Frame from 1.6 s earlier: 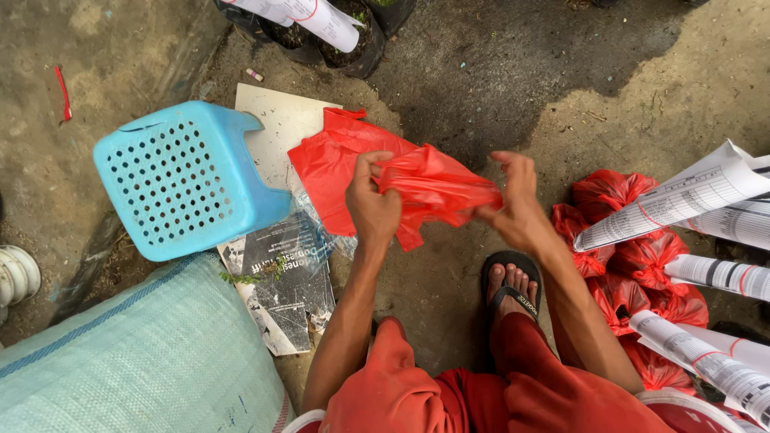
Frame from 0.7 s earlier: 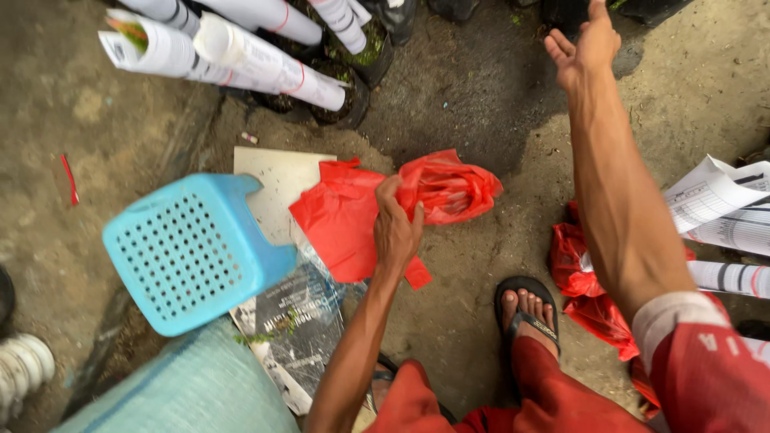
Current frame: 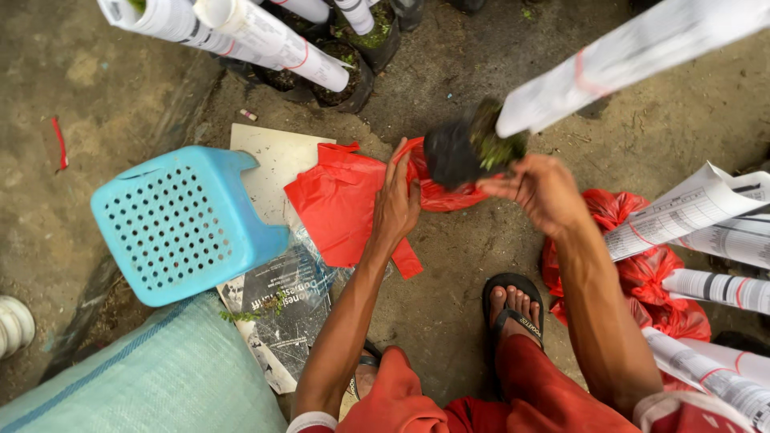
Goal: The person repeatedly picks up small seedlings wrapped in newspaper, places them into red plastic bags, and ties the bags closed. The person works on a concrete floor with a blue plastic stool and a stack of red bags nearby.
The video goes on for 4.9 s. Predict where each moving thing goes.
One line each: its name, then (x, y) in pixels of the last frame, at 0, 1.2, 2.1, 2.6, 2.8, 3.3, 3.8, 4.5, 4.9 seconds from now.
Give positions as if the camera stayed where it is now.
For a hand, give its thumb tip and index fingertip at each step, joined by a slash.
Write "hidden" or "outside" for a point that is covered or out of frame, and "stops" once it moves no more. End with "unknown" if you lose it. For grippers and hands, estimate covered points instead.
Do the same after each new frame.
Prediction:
red plastic bag: (443, 186) (455, 189) (453, 155) (449, 152) (465, 162) (497, 189) (501, 196) (481, 190) (475, 178)
paper-wrapped seedling: (571, 87) (484, 154) (506, 161) (504, 159) (493, 118) (503, 129) (520, 152) (518, 155) (539, 153)
left hand: (411, 180)/(406, 147) (409, 173)/(407, 188) (468, 209)/(481, 195) (478, 194)/(487, 183) (465, 172)/(481, 163) (501, 202)/(510, 183) (490, 202)/(518, 183) (488, 206)/(494, 184) (479, 206)/(494, 200)
right hand: (520, 164)/(511, 163) (528, 156)/(530, 146) (502, 201)/(514, 194) (477, 193)/(478, 182) (487, 164)/(486, 165) (526, 176)/(528, 171) (510, 227)/(505, 213) (497, 205)/(498, 202) (490, 221)/(486, 215)

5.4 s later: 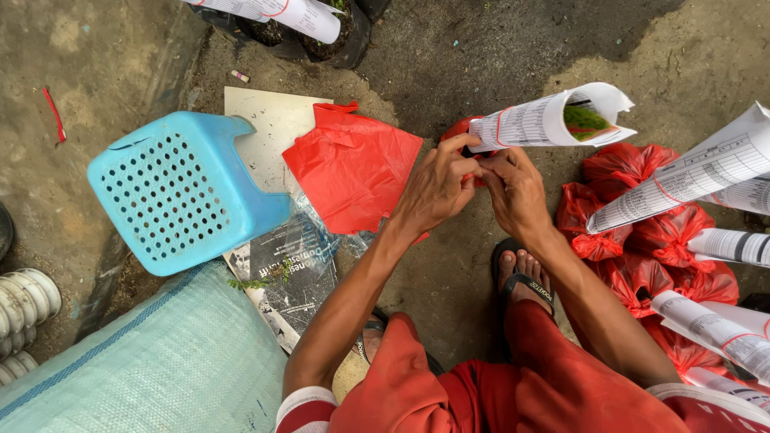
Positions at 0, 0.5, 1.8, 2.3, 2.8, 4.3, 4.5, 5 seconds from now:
paper-wrapped seedling: (529, 124) (530, 129) (514, 113) (510, 122) (512, 121) (512, 128) (514, 130) (500, 129)
left hand: (469, 174)/(471, 162) (492, 189)/(470, 178) (464, 147)/(452, 156) (438, 147)/(445, 155) (473, 170)/(471, 153) (481, 180)/(471, 167) (479, 172)/(469, 169) (457, 155)/(459, 162)
right hand: (481, 172)/(479, 164) (487, 164)/(478, 177) (481, 165)/(493, 165) (476, 171)/(485, 174) (485, 166)/(493, 173) (493, 170)/(500, 169) (492, 169)/(502, 173) (488, 169)/(496, 176)

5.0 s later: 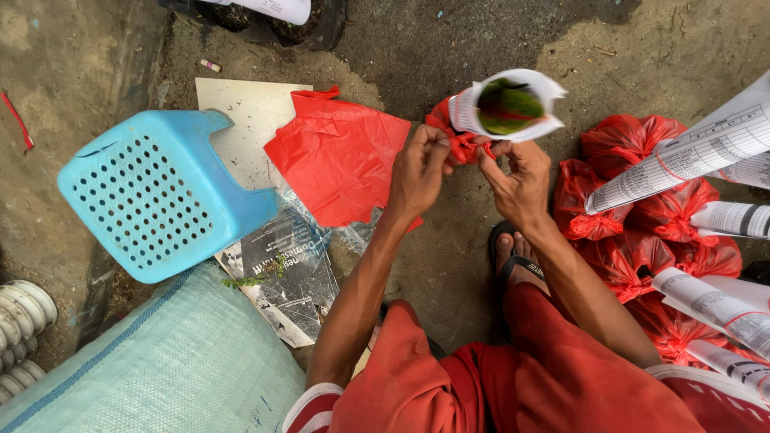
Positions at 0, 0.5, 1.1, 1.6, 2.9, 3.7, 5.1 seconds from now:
red plastic bag: (452, 132) (451, 135) (460, 138) (457, 131) (452, 129) (470, 135) (548, 173)
paper-wrapped seedling: (491, 108) (501, 114) (524, 106) (517, 125) (509, 137) (519, 104) (610, 204)
red plastic bag: (336, 156) (336, 156) (336, 156) (336, 156) (336, 156) (336, 156) (331, 193)
left hand: (446, 140)/(450, 146) (451, 151)/(445, 147) (438, 153)/(425, 163) (473, 164)/(470, 157) (456, 155)/(453, 157) (467, 144)/(457, 142) (362, 216)/(360, 213)
right hand: (480, 152)/(488, 160) (495, 143)/(497, 127) (512, 120)/(504, 122) (497, 168)/(495, 165) (480, 156)/(476, 157) (511, 128)/(516, 118) (375, 225)/(374, 223)

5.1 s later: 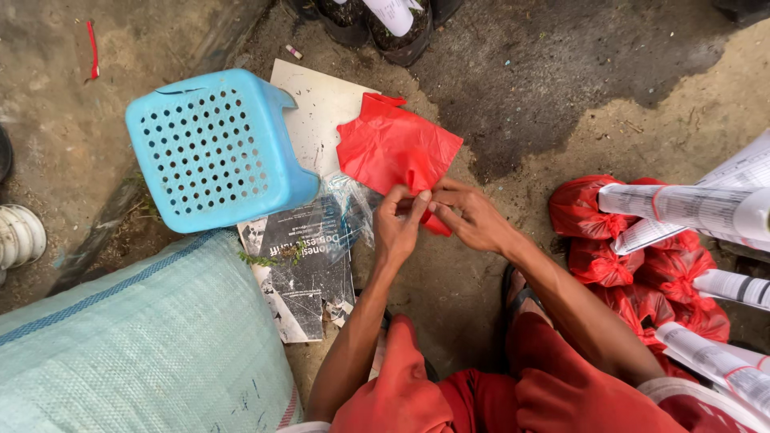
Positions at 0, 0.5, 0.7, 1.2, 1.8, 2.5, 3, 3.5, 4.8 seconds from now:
red plastic bag: (411, 162) (445, 185) (469, 182) (479, 197) (485, 197) (475, 181) (519, 173) (486, 136) (488, 156)
left hand: (424, 196)/(416, 195) (460, 199)/(435, 207) (460, 198)/(446, 195) (465, 201)/(460, 205) (480, 197)/(478, 195) (364, 159)/(363, 162) (437, 152)/(416, 142) (437, 165)/(436, 162) (454, 179)/(441, 159)
right hand: (435, 206)/(430, 207) (459, 211)/(460, 213) (465, 200)/(461, 213) (502, 189)/(492, 195) (498, 186)/(499, 189) (585, 167)/(600, 170) (570, 166)/(586, 143) (540, 178)/(562, 161) (477, 66)/(497, 71)

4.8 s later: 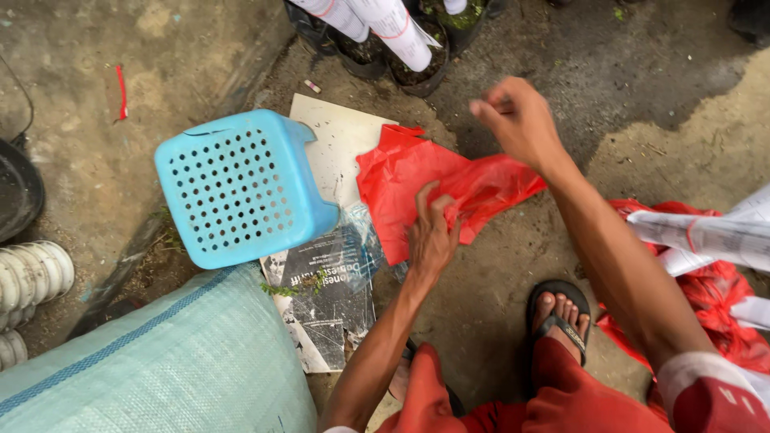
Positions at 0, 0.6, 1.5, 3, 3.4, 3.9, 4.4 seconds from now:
red plastic bag: (491, 189) (485, 192) (488, 192) (486, 175) (485, 171) (478, 158) (482, 160)
paper-wrapped seedling: (395, 29) (582, 77) (503, 134) (550, 160) (514, 148) (540, 139) (546, 177)
left hand: (459, 213)/(445, 195) (452, 210)/(441, 174) (457, 197)/(426, 171) (488, 204)/(499, 186) (492, 198)/(486, 183) (487, 210)/(479, 198) (459, 185)/(439, 194)
right hand: (475, 106)/(494, 109) (539, 129)/(518, 123) (546, 159)/(558, 145) (516, 225)/(506, 216) (503, 191)/(507, 190) (499, 196)/(493, 203) (536, 170)/(531, 159)

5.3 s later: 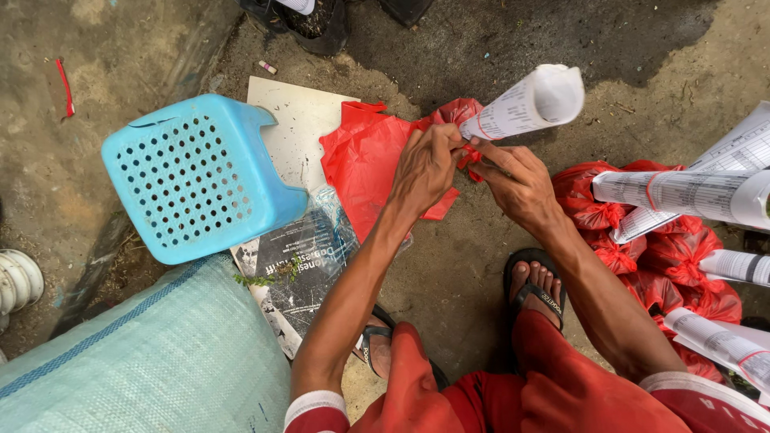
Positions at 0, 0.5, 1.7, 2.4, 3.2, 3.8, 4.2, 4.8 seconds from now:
red plastic bag: (455, 124) (449, 126) (445, 129) (523, 149) (533, 160) stops
paper-wrapped seedling: (515, 111) (503, 124) (483, 97) (534, 108) (623, 150) stops
red plastic bag: (363, 162) (363, 162) (363, 162) (363, 162) (388, 157) (413, 185) (433, 202) (451, 219)
left hand: (457, 151)/(451, 142) (460, 162)/(445, 156) (462, 165)/(455, 161) (514, 174)/(505, 110) (394, 187)/(391, 187) (404, 192)/(406, 191) (451, 214)/(442, 213) (449, 206)/(448, 206)
right hand: (487, 172)/(475, 165) (475, 159)/(477, 152) (471, 148)/(473, 147) (506, 211)/(519, 211) (433, 216)/(434, 208) (426, 212)/(424, 211) (457, 197)/(457, 204) (463, 206)/(461, 211)

